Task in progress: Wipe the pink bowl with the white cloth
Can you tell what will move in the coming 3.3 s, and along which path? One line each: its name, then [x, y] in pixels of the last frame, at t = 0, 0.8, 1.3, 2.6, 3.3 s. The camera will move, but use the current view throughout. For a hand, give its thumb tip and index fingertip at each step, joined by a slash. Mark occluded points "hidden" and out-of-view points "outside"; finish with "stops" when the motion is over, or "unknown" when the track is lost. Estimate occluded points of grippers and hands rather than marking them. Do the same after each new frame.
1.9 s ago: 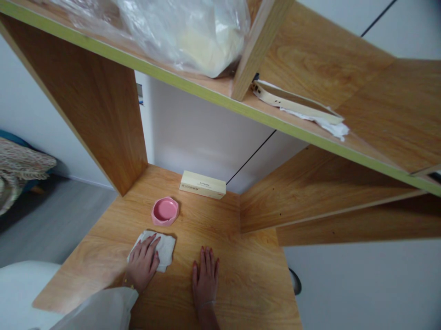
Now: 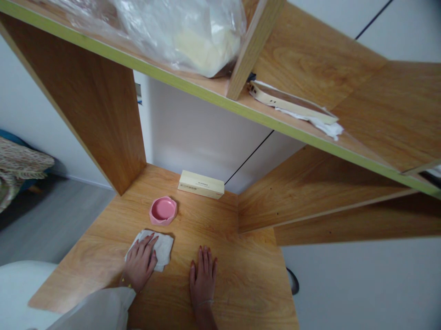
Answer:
white cloth: [158, 249] [158, 249] [158, 249] [158, 249] [187, 257]
left hand: [152, 253]/[158, 238] [152, 254]/[158, 237] [152, 253]/[158, 237] [132, 258]/[133, 237] [154, 249]/[157, 234]
right hand: [191, 266]/[200, 249] [192, 266]/[200, 249] [191, 266]/[200, 249] [193, 265]/[200, 249] [203, 260]/[204, 247]

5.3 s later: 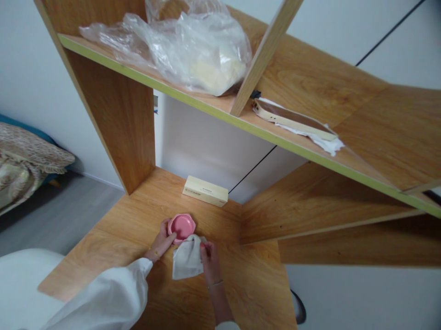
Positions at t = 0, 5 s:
pink bowl: [182, 226] [187, 250]
left hand: [177, 232]/[172, 221] [183, 263]/[185, 239]

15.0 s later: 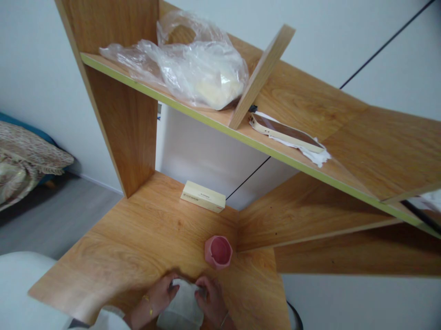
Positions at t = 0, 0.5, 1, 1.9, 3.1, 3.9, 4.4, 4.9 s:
white cloth: [181, 306] [182, 304] [213, 297] stops
left hand: [177, 289]/[182, 284] [175, 286]/[180, 275] [203, 284]/[206, 270] [192, 305]/[211, 284] [159, 269]/[168, 252] stops
right hand: [198, 299]/[194, 291] [197, 299]/[202, 297] [227, 286]/[230, 289] [222, 276]/[214, 262] [165, 287]/[175, 265] stops

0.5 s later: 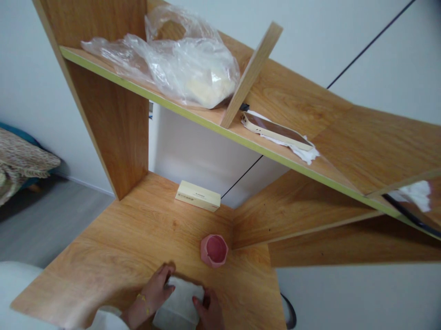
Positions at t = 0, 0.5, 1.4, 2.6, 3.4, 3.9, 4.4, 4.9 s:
white cloth: [178, 304] [209, 295] stops
left hand: [171, 288]/[176, 276] [199, 283]/[203, 269] [189, 304]/[207, 282] [154, 271]/[163, 253] stops
right hand: [194, 299]/[199, 296] [223, 283]/[226, 286] [218, 274]/[209, 260] [160, 289]/[171, 267] stops

